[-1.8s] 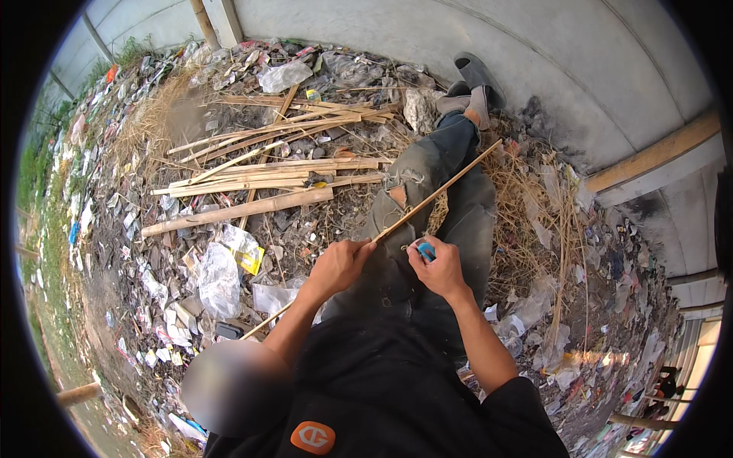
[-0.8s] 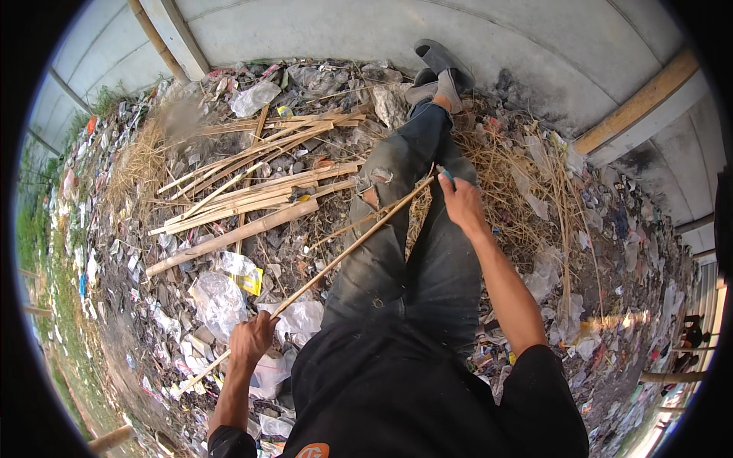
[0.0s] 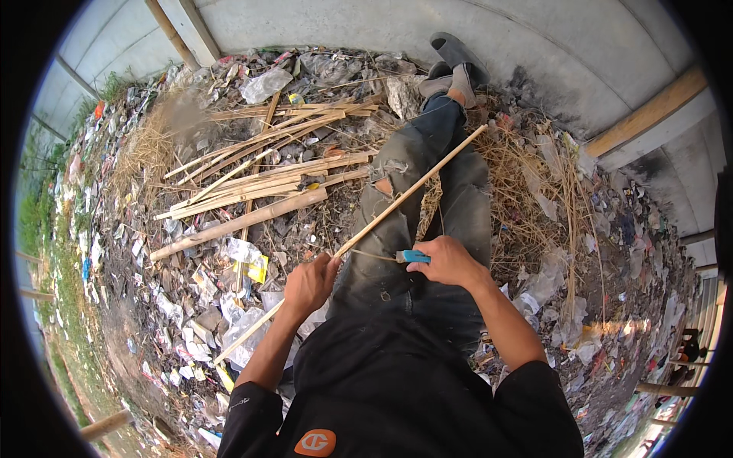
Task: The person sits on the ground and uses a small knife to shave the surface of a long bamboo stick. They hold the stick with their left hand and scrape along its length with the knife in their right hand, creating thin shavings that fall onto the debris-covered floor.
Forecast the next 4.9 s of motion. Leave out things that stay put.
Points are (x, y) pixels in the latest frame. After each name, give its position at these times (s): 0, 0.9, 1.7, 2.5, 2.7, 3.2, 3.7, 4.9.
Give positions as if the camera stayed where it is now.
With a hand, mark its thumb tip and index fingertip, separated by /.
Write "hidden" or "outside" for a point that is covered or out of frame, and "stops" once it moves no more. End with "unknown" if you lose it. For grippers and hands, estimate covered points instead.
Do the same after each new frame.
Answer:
long bamboo stick: (347, 246) (350, 249) (345, 255) (365, 231) (363, 235) (323, 281) (334, 261) (326, 264)
small blue utility knife: (412, 256) (380, 237) (517, 151) (413, 215) (395, 223) (514, 165) (406, 217) (505, 163)
left hand: (334, 260)/(324, 270) (345, 263)/(337, 253) (341, 271)/(331, 263) (374, 240)/(362, 235) (366, 246)/(354, 243) (302, 309)/(292, 302) (316, 288)/(306, 279) (294, 302)/(287, 287)
right hand: (413, 261)/(420, 252) (375, 240)/(395, 246) (507, 164)/(512, 178) (409, 221)/(423, 231) (392, 228)/(408, 234) (511, 159)/(510, 175) (402, 219)/(419, 226) (498, 157)/(504, 174)

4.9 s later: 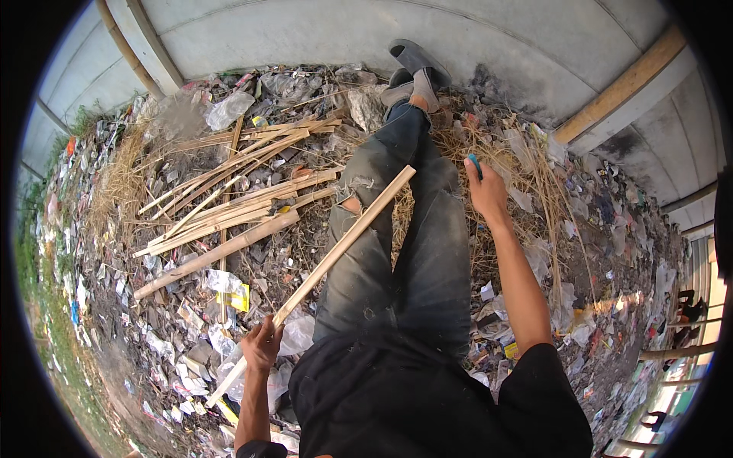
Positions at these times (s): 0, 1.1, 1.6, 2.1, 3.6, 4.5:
long bamboo stick: (307, 286) (271, 220) (307, 204) (276, 208) (325, 283) (320, 282)
small blue utility knife: (474, 165) (425, 190) (353, 243) (382, 213) (395, 220) (410, 194)
left hand: (280, 328)/(271, 314) (281, 268)/(276, 281) (322, 234)/(322, 253) (292, 246)/(290, 255) (309, 302)/(305, 313) (300, 309)/(292, 315)
right hand: (467, 160)/(474, 176) (415, 198)/(433, 206) (353, 251)/(371, 242) (375, 224)/(396, 220) (391, 225)/(405, 238) (404, 196)/(417, 209)

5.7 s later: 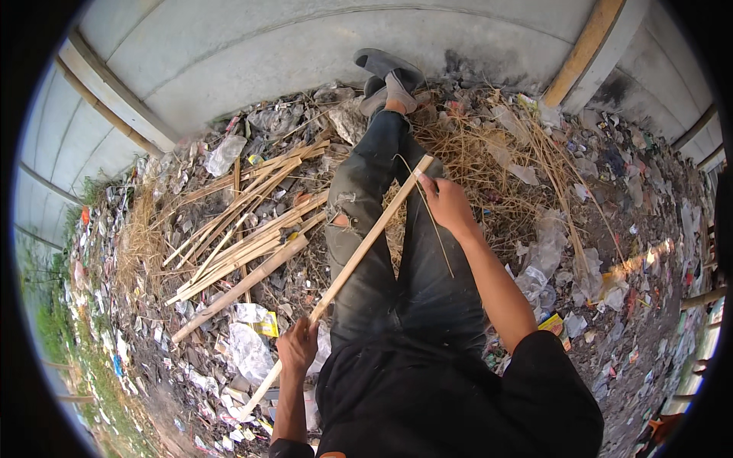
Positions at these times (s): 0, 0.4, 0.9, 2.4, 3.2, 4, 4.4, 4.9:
long bamboo stick: (333, 290) (331, 292) (337, 284) (344, 268) (346, 269) (337, 278) (320, 313) (339, 269)
small blue utility knife: (421, 179) (384, 226) (362, 251) (412, 209) (358, 255) (357, 267) (474, 141) (454, 179)
left hand: (313, 324)/(305, 328) (317, 323)/(308, 313) (328, 313)/(321, 302) (346, 281)/(332, 274) (351, 276)/(337, 265) (338, 294)/(328, 285) (298, 351)/(288, 339) (336, 292)/(324, 282)
right hand: (418, 183)/(425, 199) (387, 220)/(401, 240) (369, 241)/(383, 259) (406, 219)/(417, 216) (348, 264)/(360, 260) (351, 273)/(373, 272) (467, 138)/(477, 162) (451, 150)/(450, 177)

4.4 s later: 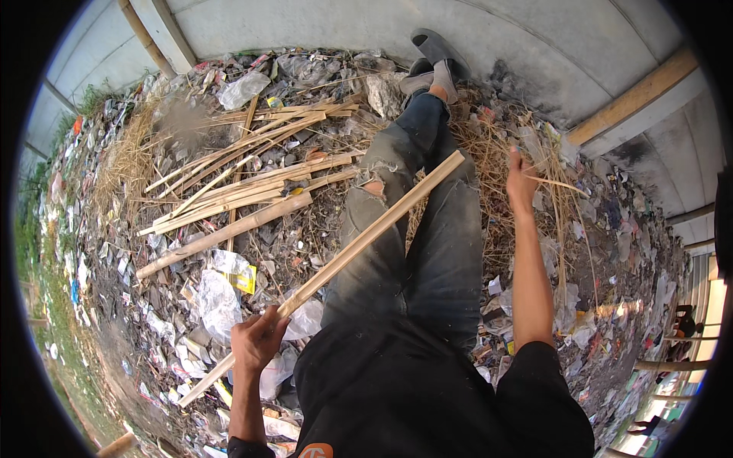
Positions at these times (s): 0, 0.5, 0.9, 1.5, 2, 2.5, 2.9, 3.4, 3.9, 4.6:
long bamboo stick: (321, 278) (355, 236) (354, 244) (295, 283) (343, 251) (345, 253) (334, 259) (335, 265) (336, 265) (328, 262)
small blue utility knife: (514, 152) (495, 181) (377, 243) (523, 163) (440, 185) (371, 248) (420, 186) (497, 157) (424, 174) (384, 210)
left hand: (287, 315)/(279, 300) (347, 261)/(336, 247) (351, 260)/(340, 248) (262, 337)/(256, 326) (329, 276)/(319, 265) (336, 274)/(327, 271) (321, 283)/(320, 291) (310, 298)/(310, 309) (315, 288)/(303, 311) (303, 289)/(307, 305)
right hand: (510, 148)/(509, 172) (500, 153)/(491, 177) (372, 248)/(389, 257) (521, 160)/(511, 181) (437, 188)/(442, 207) (367, 253)/(386, 259) (418, 193)/(426, 208) (496, 159)/(490, 180) (414, 181)/(420, 198) (389, 211)/(407, 221)

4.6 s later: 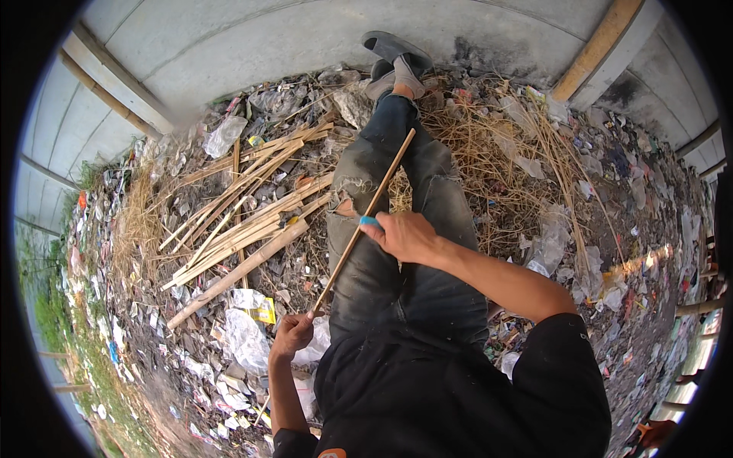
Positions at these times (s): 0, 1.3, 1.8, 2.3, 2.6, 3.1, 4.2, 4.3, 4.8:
long bamboo stick: (330, 282) (334, 285) (331, 282) (331, 285) (336, 280) (335, 273) (334, 265) (333, 266) (324, 304)
small blue utility knife: (369, 222) (452, 148) (420, 147) (445, 136) (383, 238) (399, 198) (352, 252) (352, 251) (399, 212)
left hand: (311, 311)/(318, 325) (307, 328)/(314, 336) (307, 316)/(315, 327) (310, 323)/(308, 323) (315, 324)/(307, 316) (319, 319)/(308, 310) (334, 281)/(324, 274) (332, 283)/(322, 275) (307, 344)/(296, 337)
right hand: (372, 222)/(395, 227) (447, 150)/(457, 175) (408, 157)/(422, 175) (442, 138)/(449, 158) (383, 231)/(404, 239) (395, 198)/(408, 213) (351, 249)/(375, 257) (351, 247)/(375, 256) (383, 216)/(404, 226)

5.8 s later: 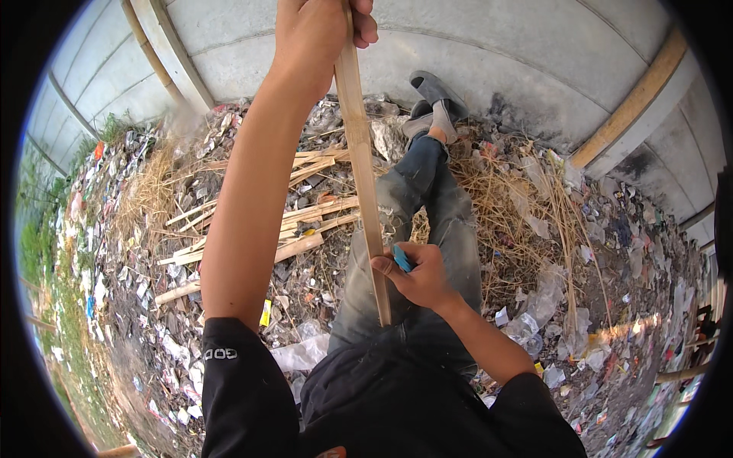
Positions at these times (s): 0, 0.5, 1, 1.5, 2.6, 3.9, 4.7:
long bamboo stick: (350, 97) (412, 68) (420, 72) (404, 70) (408, 75) (395, 85) (374, 102)
small blue utility knife: (401, 258) (436, 172) (435, 123) (410, 166) (419, 130) (391, 236) (385, 258)
right hand: (376, 261)/(387, 262) (430, 174)/(433, 180) (427, 128)/(448, 133) (406, 172)/(428, 176) (411, 137)/(436, 139) (384, 238)/(404, 239) (381, 261)/(399, 260)

